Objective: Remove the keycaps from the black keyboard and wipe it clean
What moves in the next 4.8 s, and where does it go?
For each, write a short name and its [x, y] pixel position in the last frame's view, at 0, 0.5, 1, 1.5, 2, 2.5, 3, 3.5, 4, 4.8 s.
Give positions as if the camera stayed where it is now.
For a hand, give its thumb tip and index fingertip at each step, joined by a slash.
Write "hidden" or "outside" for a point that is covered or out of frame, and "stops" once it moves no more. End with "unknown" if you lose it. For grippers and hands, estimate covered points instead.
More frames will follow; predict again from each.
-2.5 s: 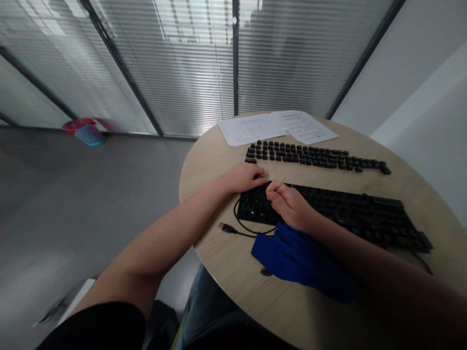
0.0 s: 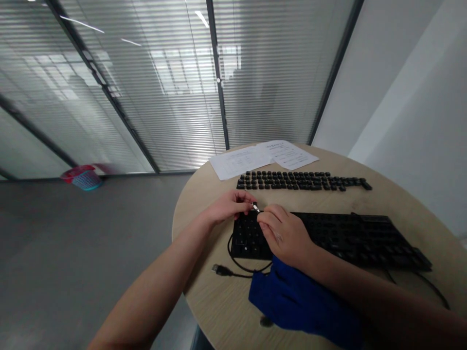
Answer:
wire keycap puller with dark handle: [263, 213] [268, 211] [270, 214] hidden hidden hidden [273, 184] [274, 214] [278, 221] [290, 214]
black keycap: [255, 204] [258, 207] [261, 211] [254, 193] stops
left hand: [253, 209]/[255, 205] [257, 211]/[255, 202] [261, 213]/[255, 208] [225, 175]/[226, 183] [229, 176]/[224, 187] [229, 176]/[222, 189] [235, 178]/[226, 191] [255, 202]/[248, 207] [260, 217]/[259, 215] [262, 239]/[276, 216]
right hand: [262, 223]/[257, 225] [273, 212]/[262, 209] [264, 214]/[263, 212] [255, 194]/[255, 191] [251, 195]/[252, 192] [251, 194]/[249, 191] [266, 172]/[261, 182] [270, 216]/[269, 216] [274, 208]/[275, 223] [287, 196]/[286, 215]

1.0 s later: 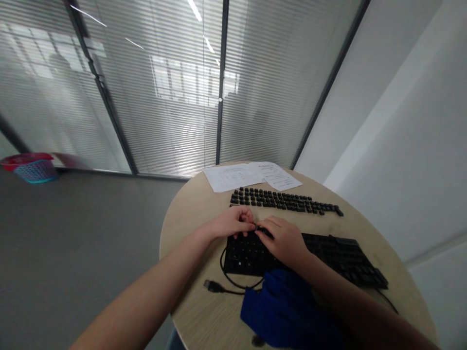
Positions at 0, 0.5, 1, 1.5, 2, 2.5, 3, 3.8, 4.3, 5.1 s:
wire keycap puller with dark handle: [264, 230] hidden hidden hidden [270, 202] [271, 229] [273, 237] [284, 231] [282, 232] [268, 242]
black keycap: [257, 227] [247, 208] stops
left hand: [257, 228]/[251, 223] [225, 188]/[224, 196] [230, 189]/[223, 200] [231, 189]/[221, 202] [235, 193]/[224, 204] [250, 218]/[243, 222] [255, 232]/[254, 231] [256, 254]/[270, 233] [254, 248]/[268, 232] [251, 249]/[261, 236]
right hand: [259, 230]/[258, 228] [249, 210]/[247, 207] [245, 210]/[245, 208] [245, 209]/[243, 207] [266, 190]/[258, 199] [269, 230]/[266, 231] [271, 224]/[269, 239] [283, 213]/[280, 231] [282, 215]/[277, 233] [267, 231]/[266, 245]

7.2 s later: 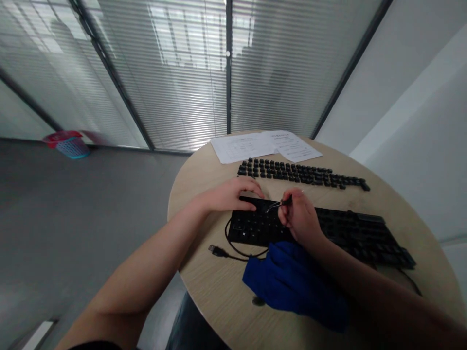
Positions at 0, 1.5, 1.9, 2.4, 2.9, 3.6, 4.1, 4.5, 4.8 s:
wire keycap puller with dark handle: [286, 201] [285, 200] [287, 200] [297, 201] hidden hidden hidden hidden hidden
black keycap: [266, 211] [267, 212] [267, 210] [264, 189] [268, 196] [260, 182] stops
left hand: [257, 212]/[265, 204] [260, 214]/[268, 215] [259, 210]/[266, 211] [257, 191]/[264, 189] [263, 196]/[270, 195] [229, 162]/[236, 156] stops
right hand: [292, 188]/[283, 201] [290, 182]/[281, 199] [289, 183]/[281, 198] [293, 191]/[286, 185] [268, 201]/[267, 199] [260, 186]/[261, 183] [257, 185]/[257, 182] [255, 182]/[255, 180] [262, 178]/[261, 177]

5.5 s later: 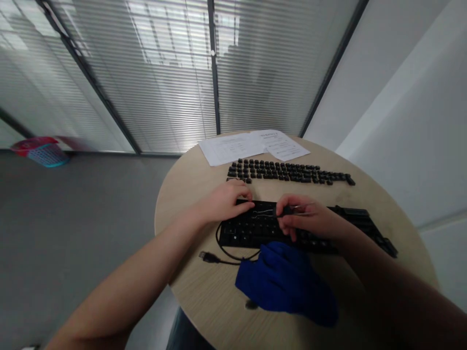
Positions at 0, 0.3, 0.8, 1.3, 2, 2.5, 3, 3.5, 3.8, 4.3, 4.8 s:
wire keycap puller with dark handle: [287, 210] [281, 211] [276, 214] [272, 218] [280, 217] [284, 201] [282, 202] [286, 207] [297, 202] hidden hidden
black keycap: hidden hidden hidden hidden [262, 222] [263, 213] [262, 216] [258, 200] [261, 199] [266, 209] [267, 196]
left hand: [253, 204]/[250, 204] [255, 206]/[256, 204] [256, 211]/[259, 205] [257, 212]/[259, 207] [257, 212]/[258, 208] [258, 212]/[264, 206] [259, 218]/[264, 218] [253, 201]/[257, 201] [256, 201]/[260, 198] [262, 212]/[265, 210] [244, 200]/[245, 201]
right hand: [277, 218]/[278, 216] [276, 205]/[273, 217] [270, 204]/[269, 219] [265, 217]/[268, 227] [279, 208]/[274, 220] [290, 185]/[282, 199] [287, 184]/[279, 201] [284, 193]/[281, 204] [289, 201]/[288, 196] [266, 214]/[265, 211] [266, 200]/[268, 198]

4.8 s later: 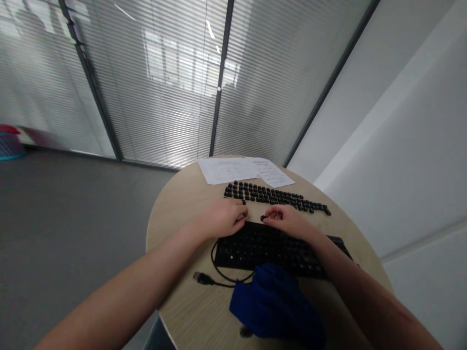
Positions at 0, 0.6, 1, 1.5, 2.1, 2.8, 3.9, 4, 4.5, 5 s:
wire keycap puller with dark handle: hidden hidden hidden [294, 213] [290, 230] [280, 241] [282, 245] [282, 246] [289, 228] [286, 229]
black keycap: [263, 218] [250, 202] stops
left hand: [243, 220]/[243, 220] [234, 222]/[237, 224] [235, 222]/[237, 224] [239, 221]/[241, 223] [249, 229]/[251, 223] [257, 235]/[257, 226] [257, 234]/[257, 226] [257, 234]/[257, 226] [263, 234]/[267, 228] [268, 243]/[270, 243]
right hand: [262, 221]/[263, 220] [250, 205]/[251, 203] [250, 205]/[251, 203] [296, 191]/[282, 208] [294, 221]/[286, 229] [277, 232]/[276, 244] [275, 239]/[273, 250] [280, 236]/[275, 247] [295, 214]/[286, 226] [291, 213]/[282, 227]

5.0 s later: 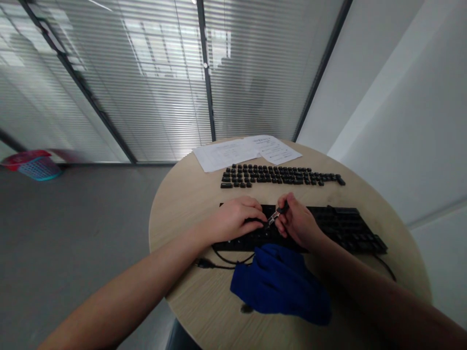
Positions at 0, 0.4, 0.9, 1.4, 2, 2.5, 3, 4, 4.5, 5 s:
wire keycap puller with dark handle: [283, 209] [285, 209] [285, 214] hidden hidden hidden hidden [303, 200] [286, 202] [286, 208]
black keycap: [266, 225] [262, 219] [261, 211] [264, 217] [258, 185] [255, 185] stops
left hand: [263, 226]/[267, 226] [257, 221]/[262, 220] [255, 211]/[259, 208] [260, 220]/[263, 216] [247, 215]/[249, 212] [244, 216]/[249, 213] [244, 218]/[249, 214] [244, 215]/[252, 211] [240, 211]/[250, 207] [260, 209]/[260, 207]
right hand: [286, 192]/[280, 207] [286, 190]/[282, 209] [277, 202]/[273, 207] [265, 223]/[264, 217] [260, 190]/[260, 186] [257, 189]/[256, 185] [256, 189]/[254, 186] [306, 178]/[294, 198] [276, 207]/[275, 200] [280, 205]/[278, 211]

